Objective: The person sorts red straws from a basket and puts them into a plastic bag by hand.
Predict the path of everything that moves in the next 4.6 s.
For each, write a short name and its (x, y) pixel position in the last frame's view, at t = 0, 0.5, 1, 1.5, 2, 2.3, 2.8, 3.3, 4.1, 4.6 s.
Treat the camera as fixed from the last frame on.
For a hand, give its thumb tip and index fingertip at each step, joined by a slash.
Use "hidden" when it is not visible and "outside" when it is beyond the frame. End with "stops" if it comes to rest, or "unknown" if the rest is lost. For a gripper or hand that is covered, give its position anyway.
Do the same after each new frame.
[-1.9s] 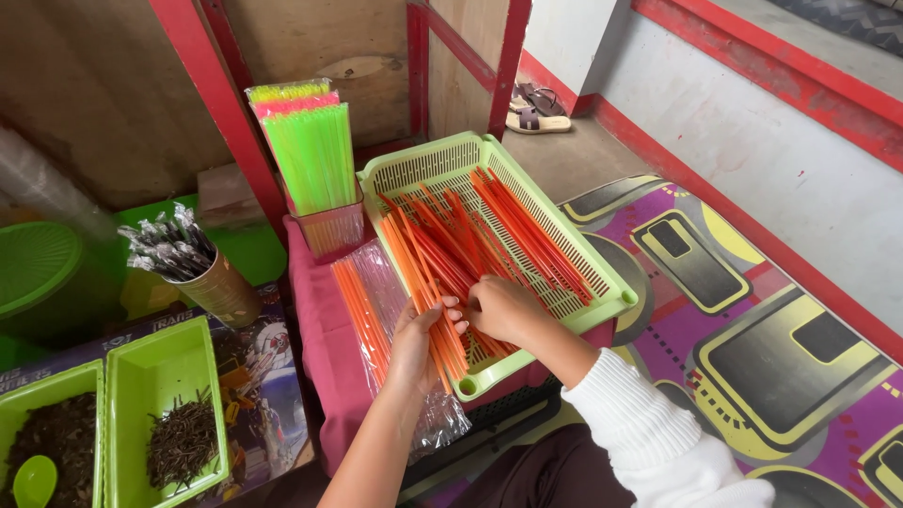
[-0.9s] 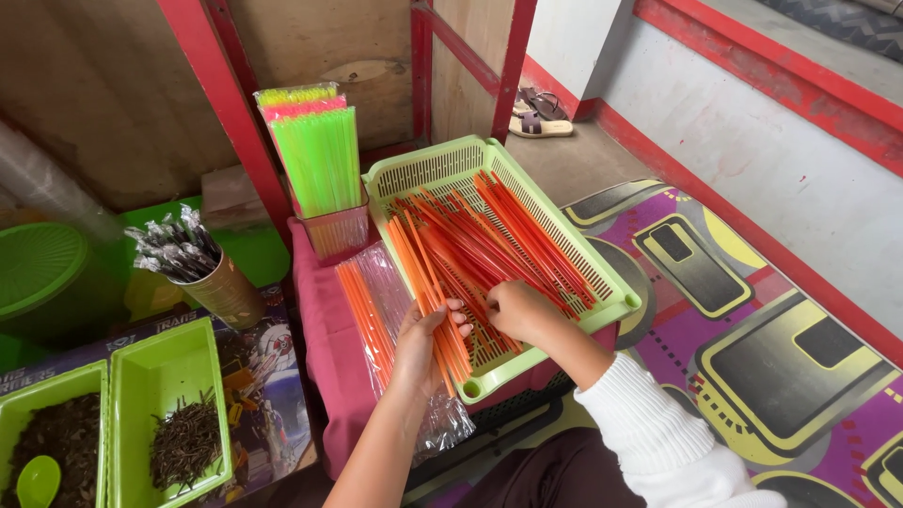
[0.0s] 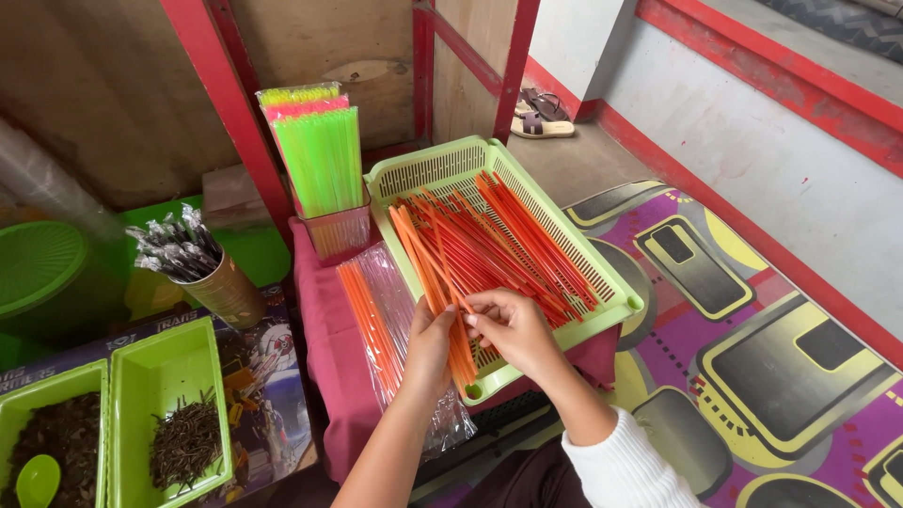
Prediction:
bunch of orange straws: (433, 296) (426, 284) (452, 241) (529, 253) (511, 268) (507, 278) (512, 279) (503, 283) (493, 293) (489, 296)
left hand: (452, 306)/(453, 291) (454, 309)/(452, 286) (478, 292)/(484, 268) (517, 308)/(529, 290) (508, 331)/(522, 318) (516, 345)/(502, 321) (511, 339)/(486, 332) (507, 340)/(494, 336) (452, 385)/(436, 338) (452, 466)/(429, 425)
right hand: (469, 322)/(463, 304) (460, 323)/(455, 314) (498, 287)/(487, 268) (491, 303)/(501, 256) (482, 301)/(476, 275) (483, 297)/(475, 281) (493, 274)/(489, 247) (494, 261)/(471, 261) (471, 319)/(460, 331) (466, 321)/(456, 330)

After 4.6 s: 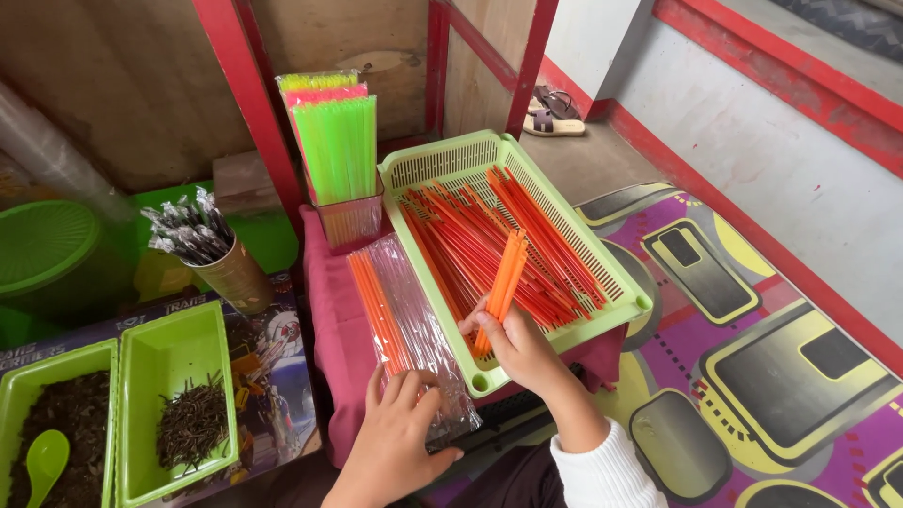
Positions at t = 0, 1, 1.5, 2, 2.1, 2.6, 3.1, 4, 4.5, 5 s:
bunch of orange straws: (502, 289) (486, 300) (557, 374) (491, 431) (506, 426) (534, 408) (530, 410) (501, 400) (513, 444) (487, 422)
clear plastic bag with orange straws: (408, 339) (407, 332) (411, 337) (412, 333) (412, 332) (417, 318) (420, 322) (417, 335) (401, 325) (378, 320)
left hand: (459, 458)/(438, 416) (428, 392)/(438, 377) (428, 400)/(444, 384) (438, 396)/(447, 375) (435, 387)/(442, 372) (456, 383)/(469, 353) (467, 398)/(479, 368) (451, 373)/(443, 380) (459, 372)/(461, 382) (434, 357)/(434, 362)
right hand: (479, 314)/(469, 322) (471, 325)/(463, 336) (510, 405)/(499, 434) (491, 448)/(468, 440) (504, 440)/(483, 432) (552, 440)/(563, 442) (541, 440)/(552, 442) (510, 417)/(511, 406) (488, 430)/(478, 441) (593, 425)/(566, 390)

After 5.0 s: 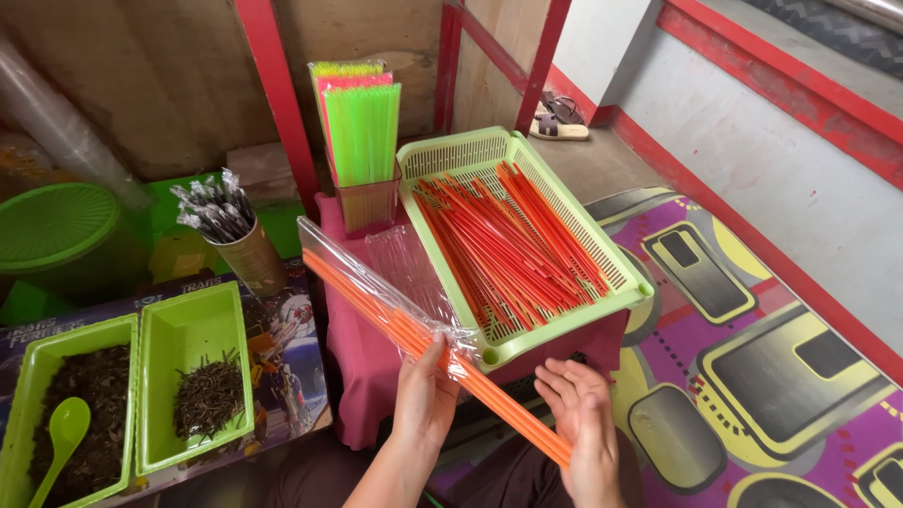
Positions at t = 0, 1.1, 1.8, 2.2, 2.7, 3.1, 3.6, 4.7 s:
bunch of orange straws: (490, 394) (451, 352) (445, 345) (440, 341) (443, 330) (441, 333) (403, 297) (404, 302)
clear plastic bag with orange straws: (388, 296) (436, 329) (435, 320) (434, 316) (443, 321) (447, 334) (423, 306) (417, 311)
left hand: (440, 333)/(440, 338) (485, 362)/(484, 351) (473, 357)/(487, 361) (476, 363)/(484, 363) (487, 371)/(501, 386) (438, 338)/(463, 336) (433, 306)/(378, 294) (453, 311)/(432, 273)
right hand: (591, 395)/(565, 366) (527, 413)/(529, 362) (487, 424)/(482, 360) (480, 409)/(481, 363) (474, 392)/(497, 383) (491, 384)/(506, 397) (506, 372)/(506, 373) (473, 386)/(471, 384)

